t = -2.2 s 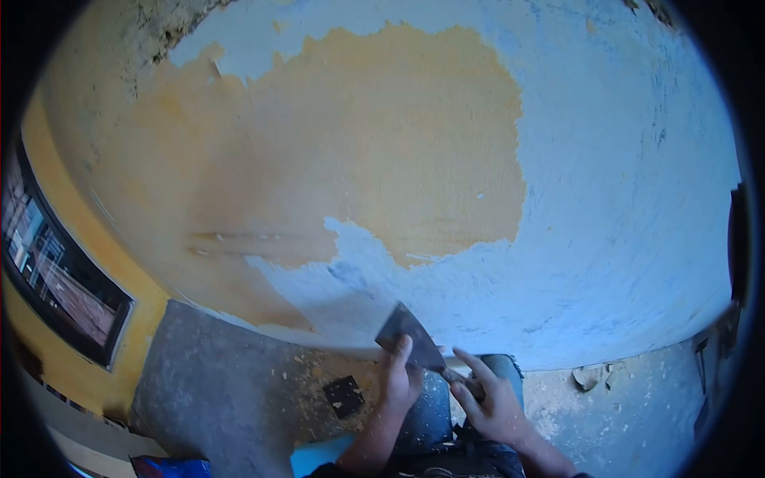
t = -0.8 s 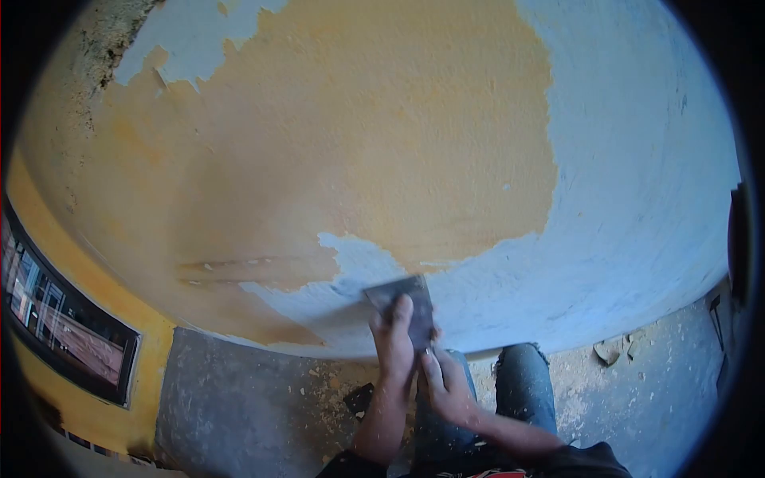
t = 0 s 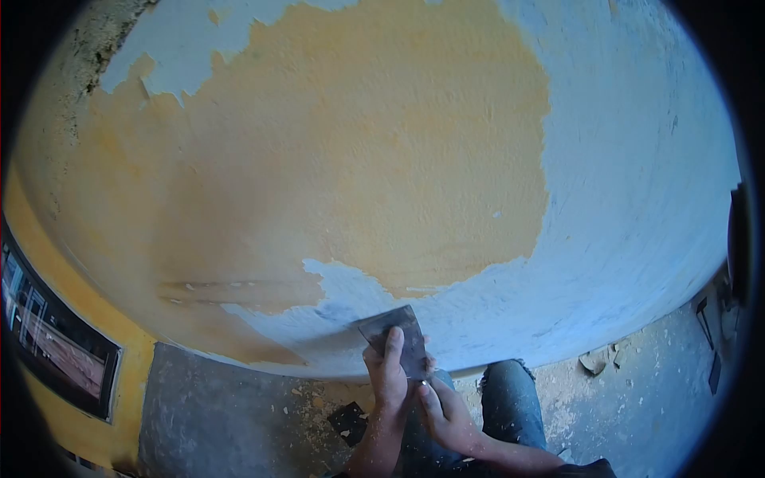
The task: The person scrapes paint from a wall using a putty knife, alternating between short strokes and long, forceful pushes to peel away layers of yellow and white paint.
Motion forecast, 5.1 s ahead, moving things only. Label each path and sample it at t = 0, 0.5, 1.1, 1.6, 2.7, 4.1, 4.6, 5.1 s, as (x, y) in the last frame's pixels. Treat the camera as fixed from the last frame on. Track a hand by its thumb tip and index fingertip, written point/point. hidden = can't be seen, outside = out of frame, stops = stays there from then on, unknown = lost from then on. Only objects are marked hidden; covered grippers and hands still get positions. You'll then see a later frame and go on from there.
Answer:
metal putty knife: (410, 357) (403, 357) (410, 356) (401, 347) (403, 344) (400, 331) (426, 350) (428, 362)
left hand: (389, 321)/(406, 326) (383, 322)/(400, 325) (388, 318)/(404, 322) (377, 311)/(393, 315) (378, 308)/(396, 316) (369, 299)/(391, 307) (404, 312)/(421, 323) (406, 325)/(423, 334)
right hand: (421, 385)/(419, 393) (415, 390)/(418, 397) (421, 391)/(424, 399) (413, 384)/(415, 389) (416, 378)/(419, 384) (411, 369)/(415, 374) (433, 384)/(434, 385) (441, 394)/(441, 393)

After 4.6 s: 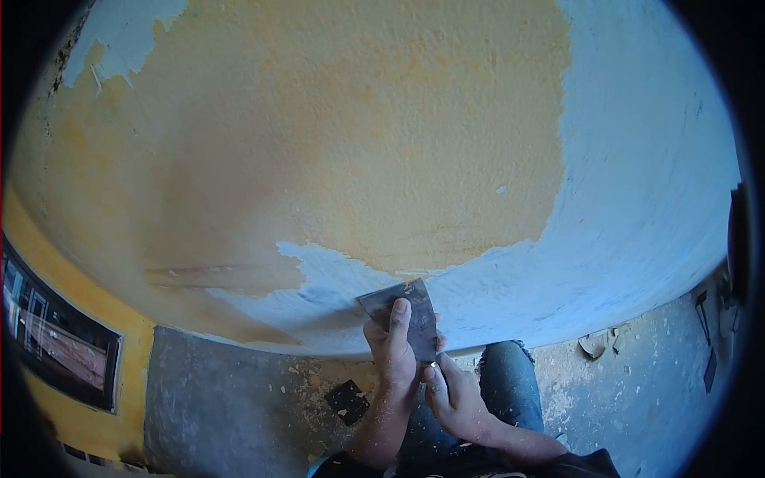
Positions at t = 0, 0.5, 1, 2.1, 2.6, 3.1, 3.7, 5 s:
metal putty knife: (420, 337) (421, 352) (419, 344) (416, 345) (395, 323) (403, 344) (382, 343) (441, 351)
left hand: (395, 297)/(414, 308) (397, 312)/(416, 321) (387, 305)/(411, 313) (386, 307)/(411, 316) (357, 285)/(386, 291) (365, 298)/(396, 310) (337, 289)/(368, 295) (409, 305)/(431, 312)
right hand: (427, 374)/(428, 373) (434, 386)/(435, 384) (432, 385)/(437, 385) (428, 385)/(432, 382) (411, 368)/(419, 369) (414, 382)/(420, 384) (397, 383)/(407, 387) (454, 387)/(456, 386)

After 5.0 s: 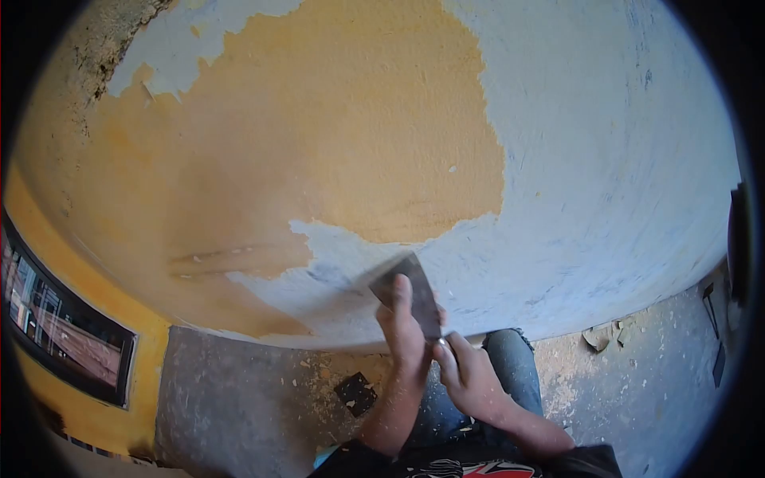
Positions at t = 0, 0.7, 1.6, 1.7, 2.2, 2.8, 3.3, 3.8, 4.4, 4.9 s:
metal putty knife: (426, 315) (400, 281) (500, 374) (514, 367) (537, 391) (532, 380) (485, 381) (509, 384) (515, 327) (522, 299)
left hand: (396, 273)/(418, 283) (357, 243)/(388, 262) (379, 412)/(365, 397) (448, 440)/(449, 418) (483, 454)/(500, 440) (470, 384)/(466, 377) (379, 401)/(368, 390) (434, 402)/(418, 382) (526, 346)/(537, 321) (541, 301)/(534, 302)
right hand: (438, 348)/(442, 350) (425, 321)/(430, 325) (514, 395)/(509, 384) (524, 391)/(521, 378) (543, 406)/(541, 394) (539, 407)/(545, 389) (508, 399)/(505, 384) (526, 400)/(527, 387) (539, 346)/(538, 325) (541, 332)/(538, 306)

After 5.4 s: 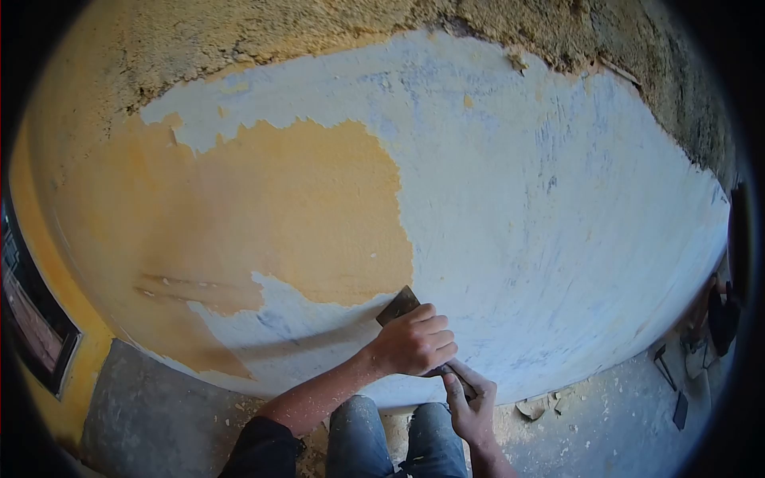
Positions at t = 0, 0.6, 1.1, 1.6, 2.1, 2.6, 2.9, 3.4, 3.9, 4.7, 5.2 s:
metal putty knife: (430, 345) (439, 352) (433, 338) (432, 348) (431, 354) (434, 351) (432, 345) (437, 339) (429, 325) (429, 313) (429, 305)
left hand: (447, 352)/(436, 354) (452, 357)/(443, 359) (450, 342)/(440, 347) (447, 350)/(435, 353) (445, 360)/(434, 361) (447, 354)/(438, 353) (445, 354)/(436, 352) (451, 353)/(442, 351) (449, 328)/(436, 327) (448, 325)/(439, 319) (452, 327)/(440, 322)
right hand: (449, 374)/(445, 358) (458, 380)/(452, 365) (453, 370)/(447, 354) (449, 376)/(444, 360) (448, 382)/(445, 364) (448, 381)/(444, 362) (448, 376)/(443, 357) (457, 375)/(452, 357) (454, 361)/(446, 340) (455, 350)/(448, 332) (455, 339)/(446, 321)

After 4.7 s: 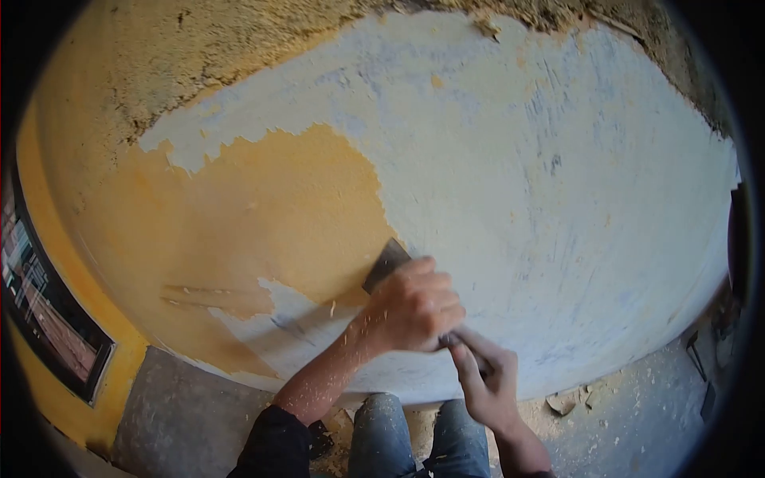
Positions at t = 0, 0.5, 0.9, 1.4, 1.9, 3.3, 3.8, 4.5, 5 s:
metal putty knife: (428, 314) (427, 305) (436, 327) (435, 319) (419, 302) (388, 100) (295, 69) (471, 198) (433, 201)
left hand: (449, 327)/(438, 320) (453, 329)/(437, 324) (451, 339)/(437, 330) (454, 329)/(437, 321) (448, 325)/(426, 314) (449, 106)/(422, 108) (347, 50)/(325, 67) (511, 208)/(479, 200) (478, 208)/(439, 203)
right hand: (456, 354)/(450, 334) (454, 342)/(448, 322) (457, 363)/(452, 340) (458, 359)/(451, 335) (440, 360)/(450, 325) outside/(527, 46) outside (514, 215)/(525, 220) (455, 217)/(477, 218)

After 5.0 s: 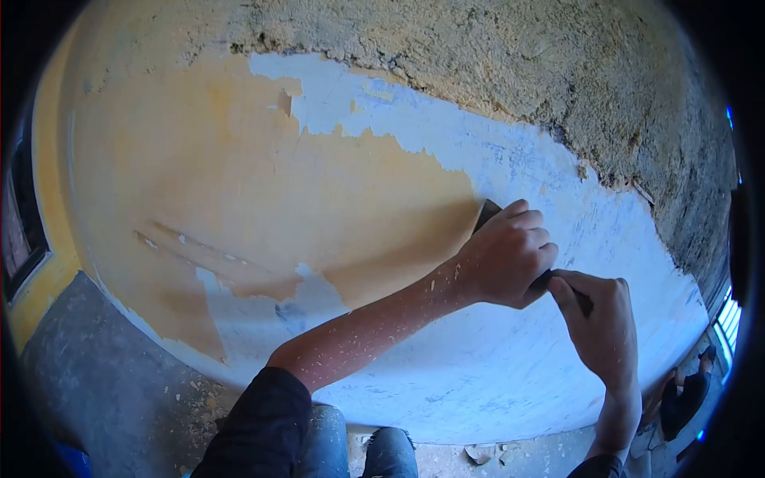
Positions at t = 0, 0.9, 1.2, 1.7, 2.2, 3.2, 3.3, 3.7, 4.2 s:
metal putty knife: (530, 265) (519, 252) (504, 318) (419, 408) (556, 278) (523, 237) (510, 238) (520, 221) (524, 207)
left hand: (545, 278)/(529, 267) (532, 259)/(520, 254) (523, 369)/(548, 347) (409, 382)/(452, 378) (559, 262)/(561, 290) (529, 219)/(515, 263) (515, 220)/(500, 263) (525, 204)/(516, 250) (529, 196)/(544, 216)
right hand: (555, 280)/(555, 284) (550, 276)/(547, 284) (533, 347)/(531, 345) (441, 427)/(422, 424) (609, 291)/(603, 325) (579, 230)/(585, 261) (565, 240)/(568, 272) (572, 215)/(579, 244) (578, 217)/(587, 239)

